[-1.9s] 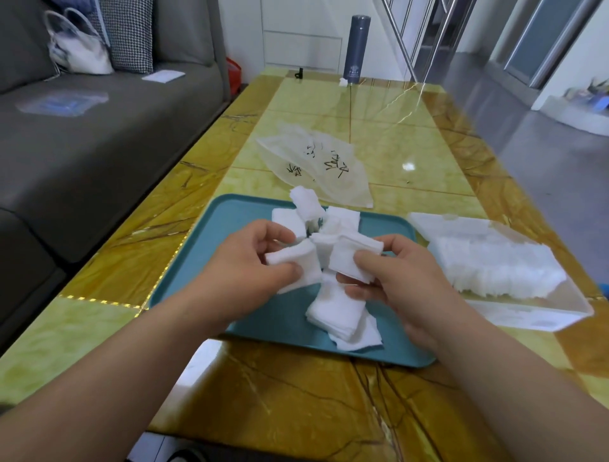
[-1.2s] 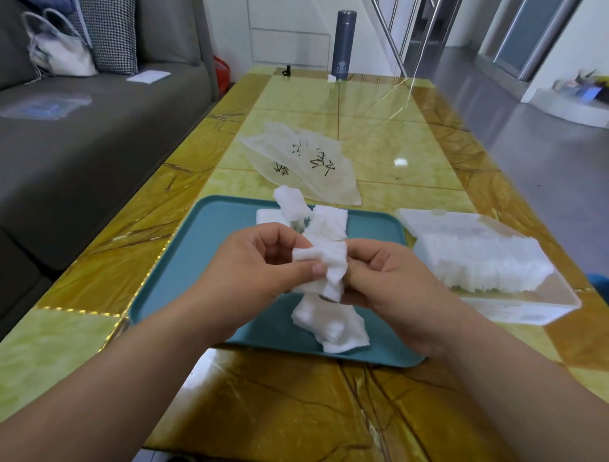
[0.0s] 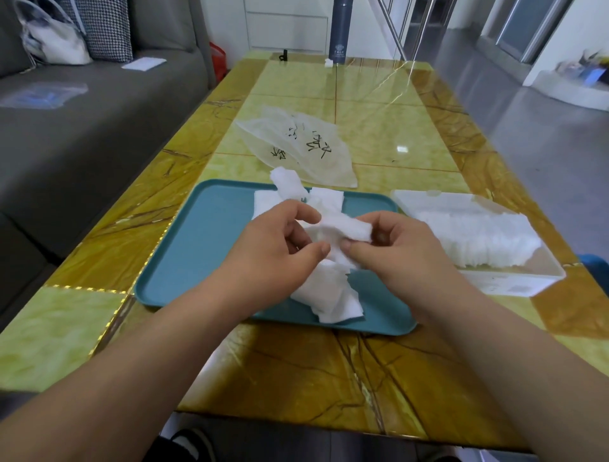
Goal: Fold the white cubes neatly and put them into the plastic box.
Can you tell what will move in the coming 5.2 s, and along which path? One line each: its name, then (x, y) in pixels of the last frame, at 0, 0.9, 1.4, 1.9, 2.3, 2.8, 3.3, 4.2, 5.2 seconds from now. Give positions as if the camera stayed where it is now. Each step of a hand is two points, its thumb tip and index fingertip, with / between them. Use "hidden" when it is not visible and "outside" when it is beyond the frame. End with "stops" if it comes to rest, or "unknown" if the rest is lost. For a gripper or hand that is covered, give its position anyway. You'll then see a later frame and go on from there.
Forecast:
stack of white cotton pads: (343, 231) (361, 236) (366, 238) (374, 228) (365, 233) (357, 233) (351, 229) (355, 230) (374, 230)
small stack of white cotton pads: (303, 232) (303, 232) (323, 256) (322, 215) (333, 205) (341, 214) (342, 215) (340, 193) hidden
left hand: (326, 244)/(320, 229) (303, 254)/(301, 246) (327, 257)/(313, 236) (315, 224)/(318, 221) (323, 214)/(323, 213) (331, 223)/(330, 218) (331, 222)/(330, 221) (318, 201)/(310, 200) (332, 241)/(329, 233)
right hand: (343, 244)/(344, 233) (362, 241)/(363, 235) (367, 239)/(369, 234) (372, 231)/(374, 223) (360, 232)/(361, 230) (353, 227)/(349, 225) (355, 230)/(339, 219) (369, 222)/(354, 221) (373, 237)/(378, 226)

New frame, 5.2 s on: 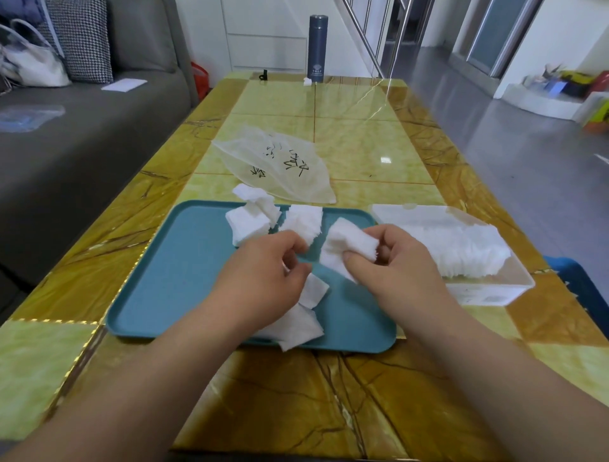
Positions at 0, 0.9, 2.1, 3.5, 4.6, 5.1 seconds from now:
stack of white cotton pads: (348, 248) (351, 251) (336, 244) (322, 256) (312, 261) (343, 287)
white cotton pad: (313, 290) (298, 263) (308, 244) hidden hidden hidden
white cotton pad: (302, 330) (302, 330) (302, 330) (302, 330) (302, 330) (301, 314)
left hand: (309, 260)/(306, 251) (299, 258)/(302, 250) (324, 249)/(307, 233) (255, 252)/(255, 241) (307, 273)/(296, 233) (334, 310)/(331, 287)
right hand: (348, 255)/(352, 244) (346, 255)/(351, 247) (325, 265)/(330, 247) (319, 261)/(322, 255) (306, 285)/(307, 259) (358, 297)/(346, 257)

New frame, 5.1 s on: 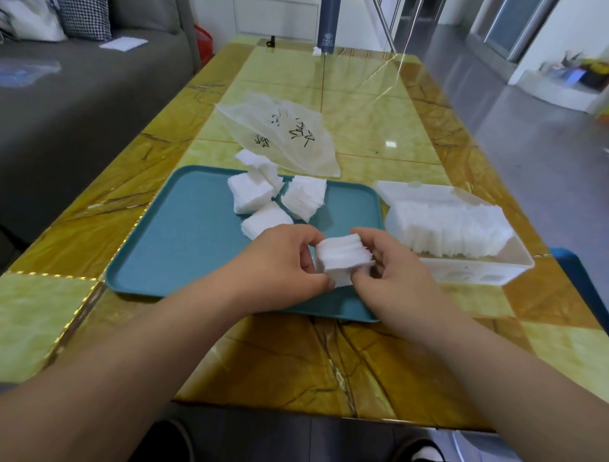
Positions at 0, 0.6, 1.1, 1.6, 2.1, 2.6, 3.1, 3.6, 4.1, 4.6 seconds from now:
stack of white cotton pads: (344, 257) (342, 250) (344, 246) (345, 243) (349, 240) (338, 238) (338, 235) (331, 227) (331, 225) (329, 217)
white cotton pad: (295, 274) (301, 267) (292, 278) (295, 222) (292, 234) (300, 233) (299, 218) (332, 216) hidden hidden
left hand: (334, 278)/(332, 256) (306, 272)/(308, 230) (300, 272)/(294, 251) (293, 232)/(306, 209) (277, 229)/(271, 227) (269, 220)/(276, 183) (289, 212)/(294, 189) (315, 220)/(312, 219) (317, 216)/(311, 220) (318, 211)/(307, 221)
right hand: (358, 268)/(349, 228) (343, 263)/(346, 244) (344, 251)/(351, 233) (343, 251)/(351, 235) (349, 245)/(355, 230) (338, 243)/(345, 232) (336, 239)/(342, 227) (331, 231)/(325, 218) (335, 219)/(329, 210) (332, 241)/(328, 204)

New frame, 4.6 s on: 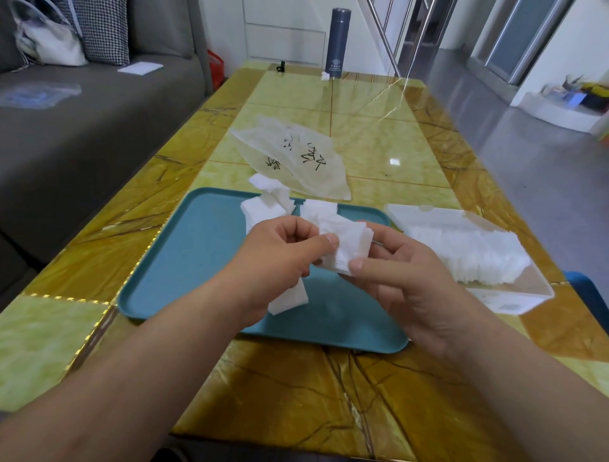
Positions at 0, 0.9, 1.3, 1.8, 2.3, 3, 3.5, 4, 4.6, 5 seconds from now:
stack of white cotton pads: (344, 245) (348, 248) (348, 248) (344, 249) (345, 263) (345, 269) (415, 256) (486, 260) (436, 266) (432, 279)
left hand: (333, 239)/(322, 248) (316, 230)/(305, 240) (323, 235)/(317, 224) (333, 247)/(330, 226) (342, 280)/(335, 254) (339, 282)/(335, 272) (402, 260)/(407, 248) (427, 246)/(419, 231) (432, 262)/(402, 235) (430, 262)/(405, 228)
right hand: (348, 270)/(343, 232) (352, 281)/(351, 232) (351, 279)/(355, 233) (340, 278)/(345, 229) (349, 287)/(344, 243) (350, 288)/(344, 230) (426, 265)/(410, 245) (479, 247)/(522, 264) (435, 269)/(459, 270) (428, 259)/(454, 279)

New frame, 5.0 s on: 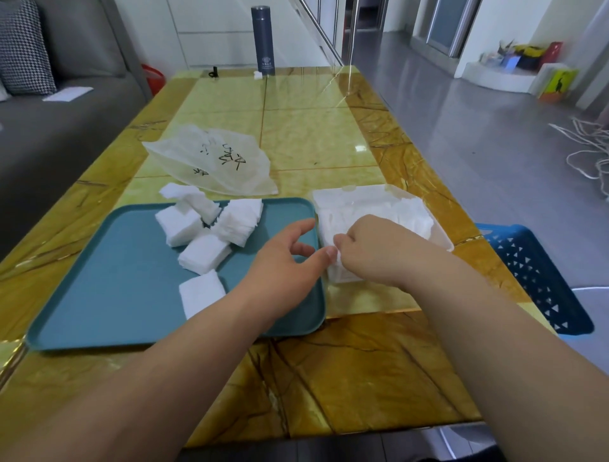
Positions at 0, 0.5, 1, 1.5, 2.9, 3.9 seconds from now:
stack of white cotton pads: (336, 255) (330, 249) (324, 242) stops
stack of white cotton pads: (202, 293) (202, 293) (203, 296) (212, 268) (248, 262) (218, 254)
left hand: (331, 239)/(312, 211) (216, 270)/(213, 260) (204, 303)/(200, 287) (214, 272)/(208, 274) (205, 275)/(202, 255) (216, 258)/(212, 253)
right hand: (335, 237)/(355, 251) (243, 247)/(265, 272) (212, 287)/(218, 276) (227, 261)/(210, 251) (254, 255)/(253, 251) (230, 253)/(212, 244)

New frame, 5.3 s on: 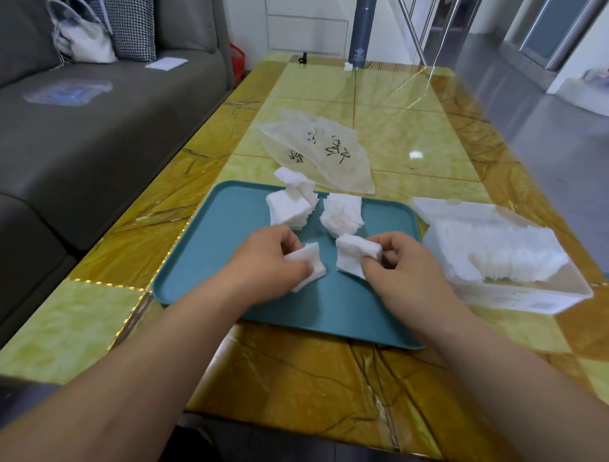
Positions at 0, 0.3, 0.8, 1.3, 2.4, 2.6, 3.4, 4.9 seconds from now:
stack of white cotton pads: (357, 255) (347, 254) (339, 255) (340, 250) (345, 253) (343, 258) (344, 272) (541, 246)
small stack of white cotton pads: (306, 265) (329, 253) hidden hidden hidden hidden hidden hidden
left hand: (308, 263)/(298, 254) (330, 251)/(342, 240) (335, 246)/(330, 240) (331, 239)/(327, 237) (340, 249)/(329, 224) (337, 274)/(336, 253) (343, 252)/(347, 264) (521, 275)/(518, 202)
right hand: (366, 258)/(363, 247) (358, 253)/(351, 243) (350, 260)/(336, 248) (345, 273)/(341, 232) (349, 273)/(345, 244) (356, 275)/(342, 249) (362, 246)/(347, 230) (554, 240)/(538, 249)

